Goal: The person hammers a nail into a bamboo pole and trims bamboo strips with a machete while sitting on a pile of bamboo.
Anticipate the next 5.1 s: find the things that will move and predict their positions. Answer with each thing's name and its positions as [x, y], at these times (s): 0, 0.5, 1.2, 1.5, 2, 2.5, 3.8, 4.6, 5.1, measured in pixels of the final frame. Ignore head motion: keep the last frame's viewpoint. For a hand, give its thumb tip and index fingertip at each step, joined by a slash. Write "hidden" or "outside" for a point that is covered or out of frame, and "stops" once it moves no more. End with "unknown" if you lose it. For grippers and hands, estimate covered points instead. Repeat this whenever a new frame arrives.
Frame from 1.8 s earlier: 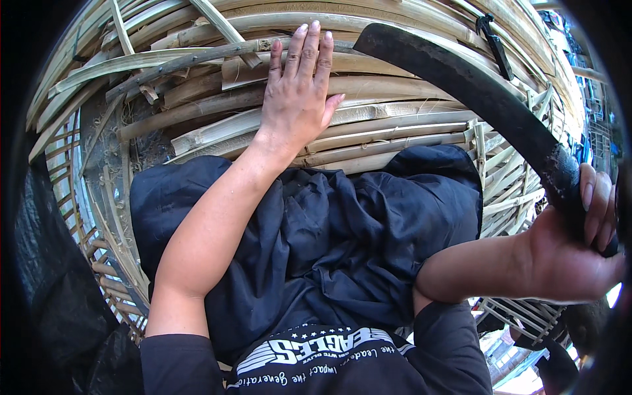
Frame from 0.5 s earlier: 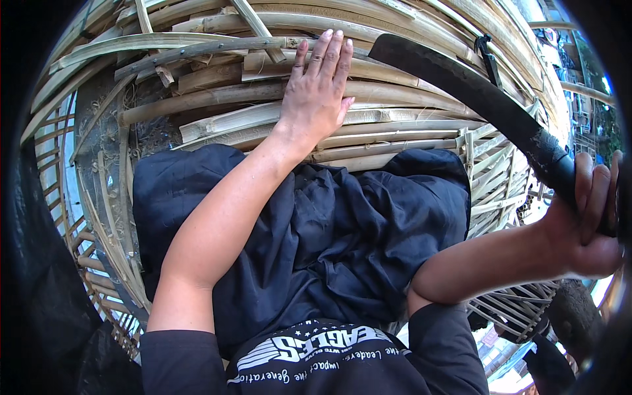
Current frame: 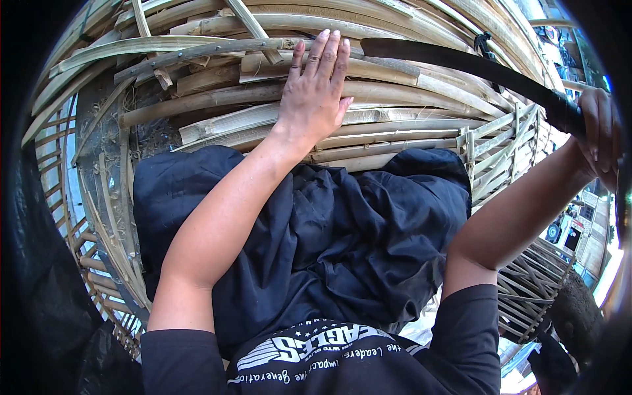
black-handled machete: hidden hidden [470, 145] [478, 124] [471, 136] [455, 147] [492, 123] hidden [587, 98]

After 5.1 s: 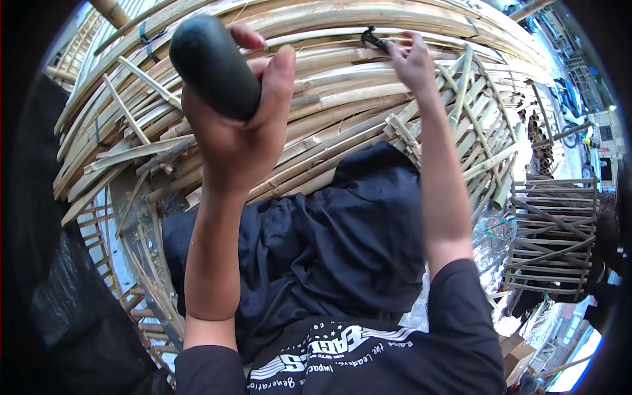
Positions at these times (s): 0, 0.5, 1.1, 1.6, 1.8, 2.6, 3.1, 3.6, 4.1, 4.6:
black-handled machete: [225, 81] [184, 100] [250, 77] [313, 74] [299, 79] [256, 106] [265, 112] [262, 109] [262, 115] [262, 118]
black claw hammer: [381, 43] [379, 45] [394, 42] hidden [408, 67] hidden [395, 70] hidden hidden [454, 75]
left hand: [284, 66]/[261, 48] [231, 55]/[204, 39] [305, 63]/[294, 68] [358, 63]/[342, 82] [348, 65]/[334, 87] [319, 69]/[312, 77] [335, 85]/[328, 83] [335, 82]/[325, 76] [342, 90]/[329, 90] [339, 73]/[329, 97]
right hand: [382, 39]/[396, 33] [387, 56]/[394, 48] [392, 59]/[394, 66] [591, 150]/[576, 91] [441, 135]/[453, 91] [570, 158]/[535, 54] [444, 127]/[444, 79] [562, 225]/[523, 107] unknown

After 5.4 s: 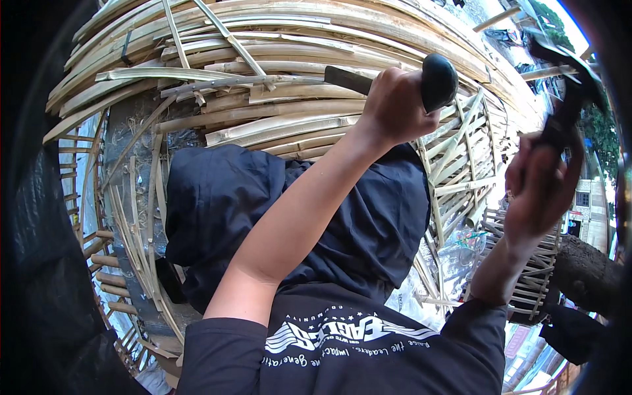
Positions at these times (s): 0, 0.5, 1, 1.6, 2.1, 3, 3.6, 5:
black-handled machete: [373, 87] [366, 83] [364, 85] [366, 82] [358, 81] [363, 82] [367, 89] [359, 80]
black claw hammer: [563, 118] [490, 100] [492, 109] [527, 108] [502, 89] [577, 143] [495, 107] [561, 129]
left hand: [431, 103]/[426, 99] [426, 98]/[421, 94] [425, 102]/[421, 96] [429, 91]/[420, 88] [425, 87]/[417, 86] [428, 96]/[419, 93] [431, 106]/[424, 98] [426, 86]/[417, 83]
right hand: [531, 141]/[539, 107] [499, 136]/[521, 99] [502, 135]/[523, 97] [542, 144]/[545, 117] [515, 122]/[531, 84] [512, 132]/[523, 105] [506, 129]/[508, 98] [515, 122]/[535, 86]

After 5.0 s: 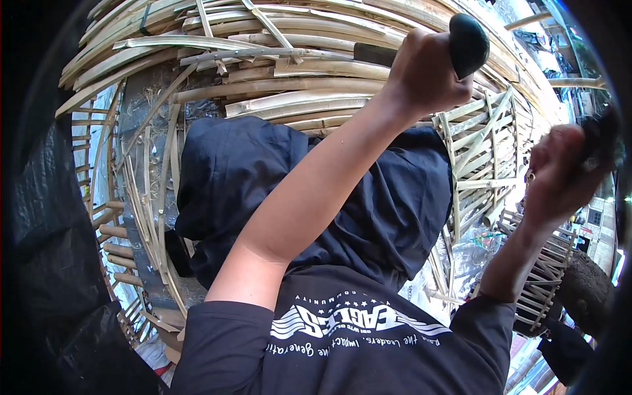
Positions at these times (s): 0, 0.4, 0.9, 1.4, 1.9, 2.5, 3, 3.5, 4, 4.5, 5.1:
black-handled machete: [397, 59] [403, 68] [409, 67] [406, 64] [401, 63] [408, 66] [421, 48] [369, 22] [377, 81] [381, 45] [394, 51]
black claw hammer: [595, 140] [565, 101] [594, 163] [610, 196] [531, 112] [614, 192] [553, 152] [467, 151] [451, 154] [447, 147] [444, 146]
left hand: [465, 74]/[457, 69] [467, 90]/[462, 83] [473, 94]/[469, 82] [471, 88]/[465, 77] [467, 71]/[458, 75] [470, 96]/[466, 89] [459, 63]/[450, 68] [402, 16]/[389, 22] [391, 60]/[379, 62] [353, 24]/[361, 33] [370, 36]/[379, 43]
right hand: [554, 124]/[574, 92] [542, 119]/[558, 86] [604, 180]/[610, 137] [611, 194]/[597, 167] [536, 137]/[543, 119] [580, 172]/[574, 134] [537, 160]/[537, 143] [461, 150]/[456, 146] [447, 151]/[443, 146] [441, 146]/[436, 142] [439, 146]/[435, 141]

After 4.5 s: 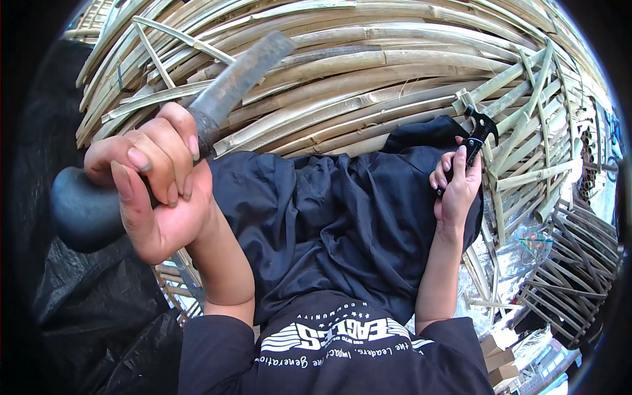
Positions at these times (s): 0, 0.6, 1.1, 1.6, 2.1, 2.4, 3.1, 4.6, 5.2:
black-handled machete: [209, 111] [244, 95] [252, 97] [259, 63] [252, 44] outside [253, 85] [317, 88] [296, 81]
left hand: [116, 179]/[137, 164] [158, 144]/[183, 133] [168, 145]/[188, 137] [188, 123]/[195, 93] [170, 141]/[190, 99] outside [360, 58]/[340, 68] [418, 108]/[398, 124] [417, 113]/[408, 108]

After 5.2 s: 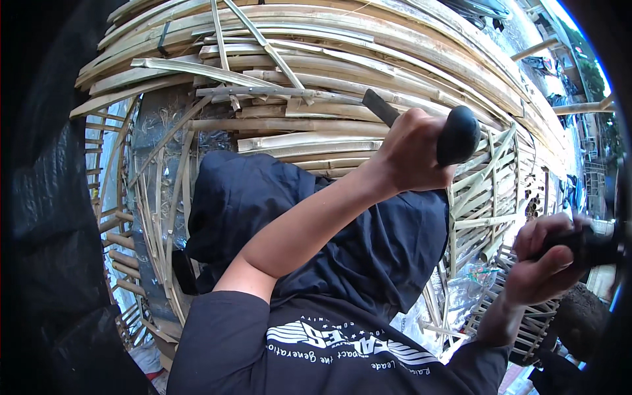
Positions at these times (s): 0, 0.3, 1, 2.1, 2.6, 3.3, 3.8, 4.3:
black-handled machete: [395, 120] [395, 121] [400, 122] [398, 127] [401, 125] [401, 122] [382, 93] [403, 92]
black claw hammer: [588, 247] [569, 243] [583, 259] [535, 216] [559, 238] [558, 293] [477, 203] [429, 200]
left hand: [449, 154]/[448, 151] [450, 155]/[448, 153] [454, 156]/[450, 158] [453, 160]/[456, 156] [455, 159]/[454, 157] [454, 157]/[454, 157] [421, 100]/[421, 104] [422, 38]/[408, 64]
right hand: [550, 239]/[553, 199] [518, 232]/[533, 197] [538, 231]/[537, 209] [505, 215]/[507, 205] [505, 220]/[517, 207] [504, 260]/[514, 233] [468, 204]/[461, 198] [426, 197]/[418, 196]

